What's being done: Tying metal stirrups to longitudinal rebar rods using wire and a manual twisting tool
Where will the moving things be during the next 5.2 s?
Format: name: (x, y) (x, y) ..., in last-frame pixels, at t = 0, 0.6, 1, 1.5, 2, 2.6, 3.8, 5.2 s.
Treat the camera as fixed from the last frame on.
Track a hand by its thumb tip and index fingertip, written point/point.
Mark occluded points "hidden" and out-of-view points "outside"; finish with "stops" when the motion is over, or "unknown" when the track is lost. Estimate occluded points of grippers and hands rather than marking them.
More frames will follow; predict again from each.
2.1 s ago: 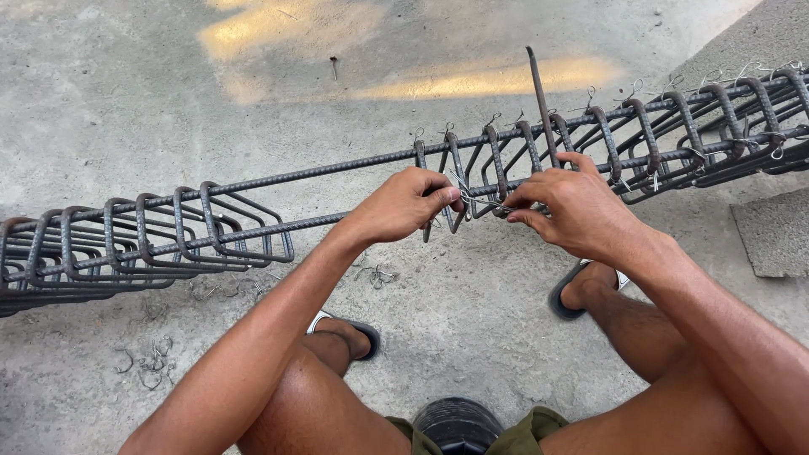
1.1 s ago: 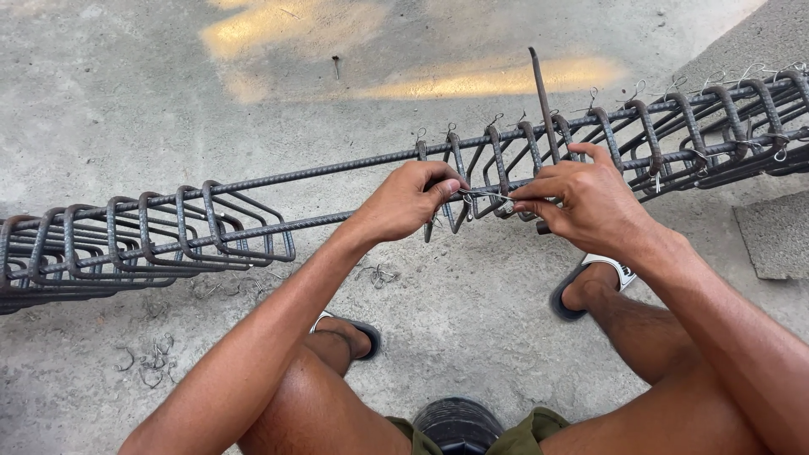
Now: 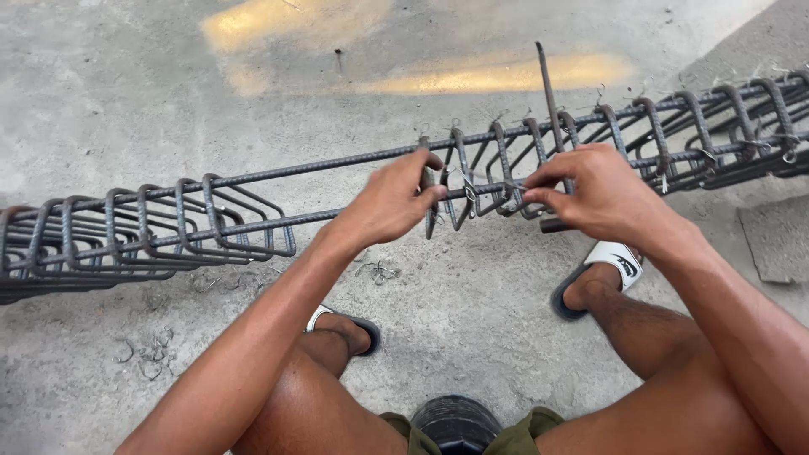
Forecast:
rectangular steel stirrup: (249, 219) (247, 226) (281, 214) (384, 194) (394, 189) stops
thin tie wire: (503, 190) (525, 184) (525, 190) (534, 197) (538, 200) (540, 203) (527, 207) (413, 160)
left hand: (438, 194)/(438, 172) (229, 209)/(225, 238) (277, 193)/(276, 214) (370, 171)/(375, 197) (391, 174)/(396, 190) (396, 177)/(396, 198) (403, 178)/(400, 203) (379, 139)/(377, 149)
right hand: (534, 199)/(530, 193) (573, 210)/(573, 200) (568, 213)/(565, 201) (579, 218)/(579, 208) (586, 223)/(584, 211) (583, 226)/(583, 217) (571, 228)/(572, 219) (427, 171)/(432, 167)

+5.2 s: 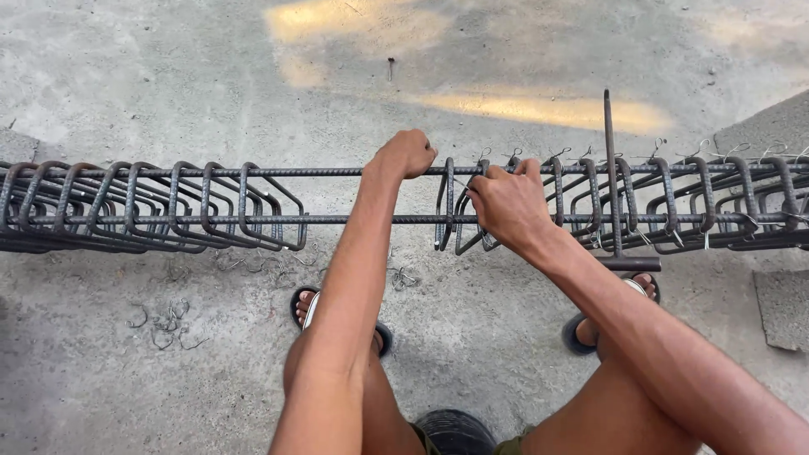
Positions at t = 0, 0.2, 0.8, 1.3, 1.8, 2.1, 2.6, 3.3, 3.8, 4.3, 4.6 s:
thin tie wire: (459, 181) (457, 178) (447, 174) (445, 171) (446, 170) (448, 168) (461, 159) (454, 160) stops
left hand: (428, 154)/(423, 162) (430, 161)/(423, 179) (434, 164)/(431, 166) (428, 162)/(430, 175) (432, 154)/(429, 163) (443, 147)/(430, 151) (457, 138)/(449, 154) (447, 130)/(437, 145) (443, 143)/(439, 146) (447, 162)/(450, 155) (463, 163)/(447, 159)
right hand: (474, 194)/(478, 191) (473, 193)/(478, 191) (474, 190)/(478, 189) (472, 189)/(475, 188) (494, 186)/(481, 182) (491, 180)/(479, 178) (484, 154)/(479, 165) (474, 171)/(480, 164) (468, 157)/(480, 156) (462, 146)/(467, 153) (461, 151)/(472, 157)

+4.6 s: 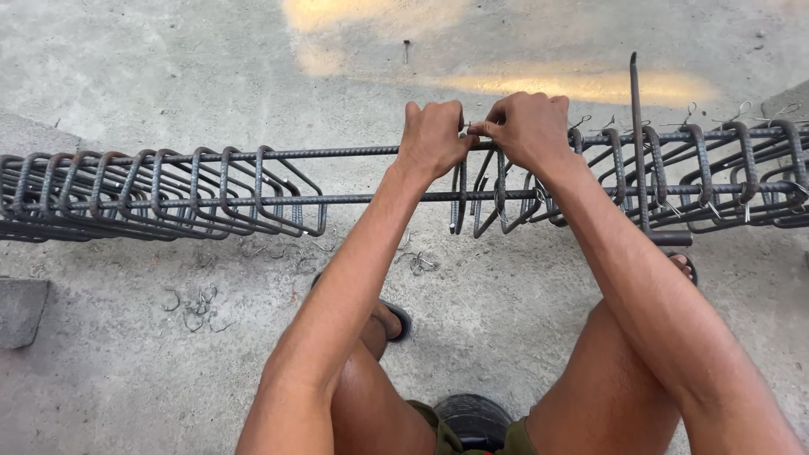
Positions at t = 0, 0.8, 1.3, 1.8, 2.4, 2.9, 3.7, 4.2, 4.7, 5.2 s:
T-handled metal twisting hook: (638, 147) (657, 152) (669, 151) (623, 244) (577, 207) (581, 210) (574, 229) (551, 228) (550, 243) (544, 253)
thin tie wire: (468, 130) hidden hidden hidden hidden hidden hidden (473, 143) (474, 148) (472, 155)
left hand: (476, 136)/(460, 134) (461, 128)/(469, 130) (468, 130)/(473, 126) (484, 129)/(488, 118) (487, 128)/(492, 118) (491, 140)/(489, 128) (487, 134)/(489, 126) (473, 124)/(480, 127) stops
right hand: (474, 124)/(487, 130) (657, 206)/(692, 167) (682, 193)/(701, 198) (675, 274)/(663, 244) (623, 229)/(616, 210) (633, 239)/(628, 218) (611, 265)/(607, 240) (582, 282)/(577, 248) (591, 294)/(575, 263) (599, 292)/(552, 278)

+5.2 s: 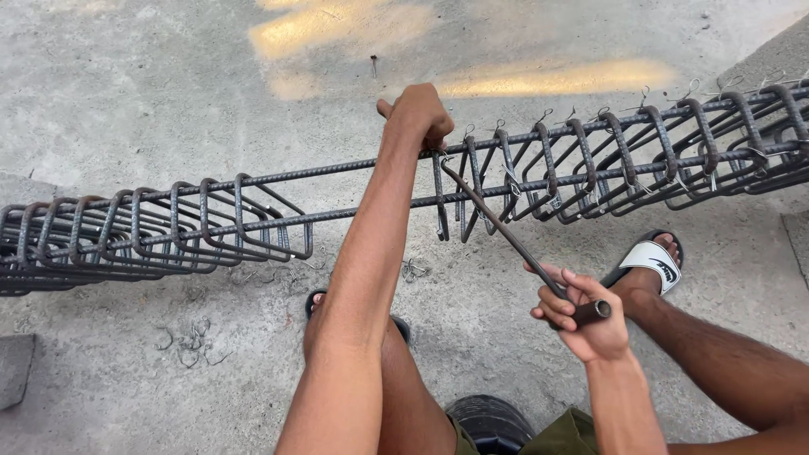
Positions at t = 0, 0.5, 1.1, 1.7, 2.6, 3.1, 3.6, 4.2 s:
T-handled metal twisting hook: (511, 238) (498, 237) (494, 241) (495, 237) (487, 242) (496, 248) (474, 285) (459, 282)
left hand: (437, 131)/(442, 134) (433, 131)/(438, 133) (440, 144)/(428, 133) (439, 131)/(426, 133) (435, 130)/(423, 134) (451, 145)/(430, 143) (446, 160)/(426, 145) (436, 142)/(430, 136)
right hand: (572, 271)/(528, 264) (563, 283)/(516, 269) (551, 288)/(506, 267) (557, 286)/(510, 265) (536, 308)/(500, 277) (574, 278)/(535, 259) (540, 318)/(502, 302) (519, 335)/(490, 307)

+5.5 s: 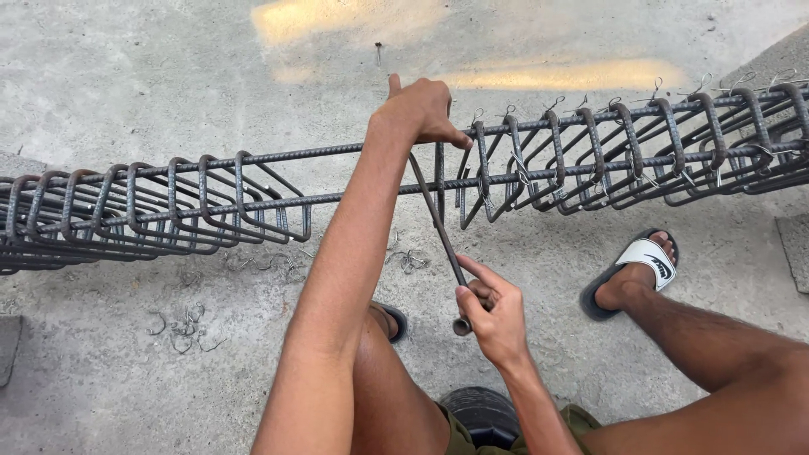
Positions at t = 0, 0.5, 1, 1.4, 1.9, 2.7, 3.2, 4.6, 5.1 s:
T-handled metal twisting hook: (440, 229) (438, 205) (438, 204) (449, 220) (487, 228) (502, 219) (512, 213) (505, 220) (462, 232)
left hand: (471, 145)/(438, 132) (447, 127)/(445, 125) (427, 89)/(432, 93) (452, 110)/(436, 108) (451, 128)/(441, 127) (442, 126)/(441, 126) (436, 127)/(435, 127) (431, 128)/(426, 132) (436, 125)/(428, 127)
right hand: (459, 295)/(459, 257) (447, 264)/(450, 232) (446, 267)/(451, 234) (465, 288)/(468, 252) (526, 286)/(508, 260) (567, 267)/(539, 253) (577, 265)/(549, 242) (551, 294)/(541, 255) (487, 304)/(485, 265)

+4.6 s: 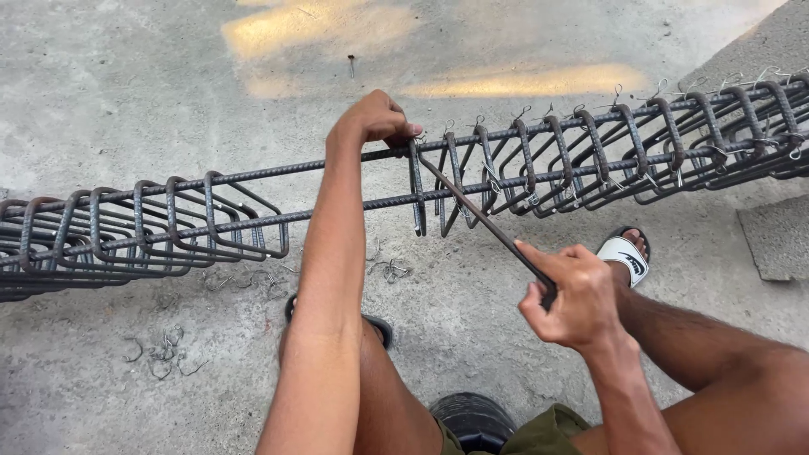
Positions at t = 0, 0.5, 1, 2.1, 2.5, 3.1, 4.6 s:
T-handled metal twisting hook: (484, 220) (443, 233) (411, 203) (422, 199) (424, 192) (421, 189) (446, 187)
left hand: (410, 132)/(405, 136) (414, 130)/(407, 131) (431, 120)/(422, 117) (445, 127)/(432, 125) (439, 105)/(428, 104) (435, 99)/(428, 93) (412, 71)/(408, 72)
right hand: (531, 289)/(520, 252) (470, 302)/(467, 264) (420, 262)/(426, 239) (423, 248)/(417, 246) (426, 244)/(420, 237) (424, 243)/(418, 237) (446, 240)/(438, 236)

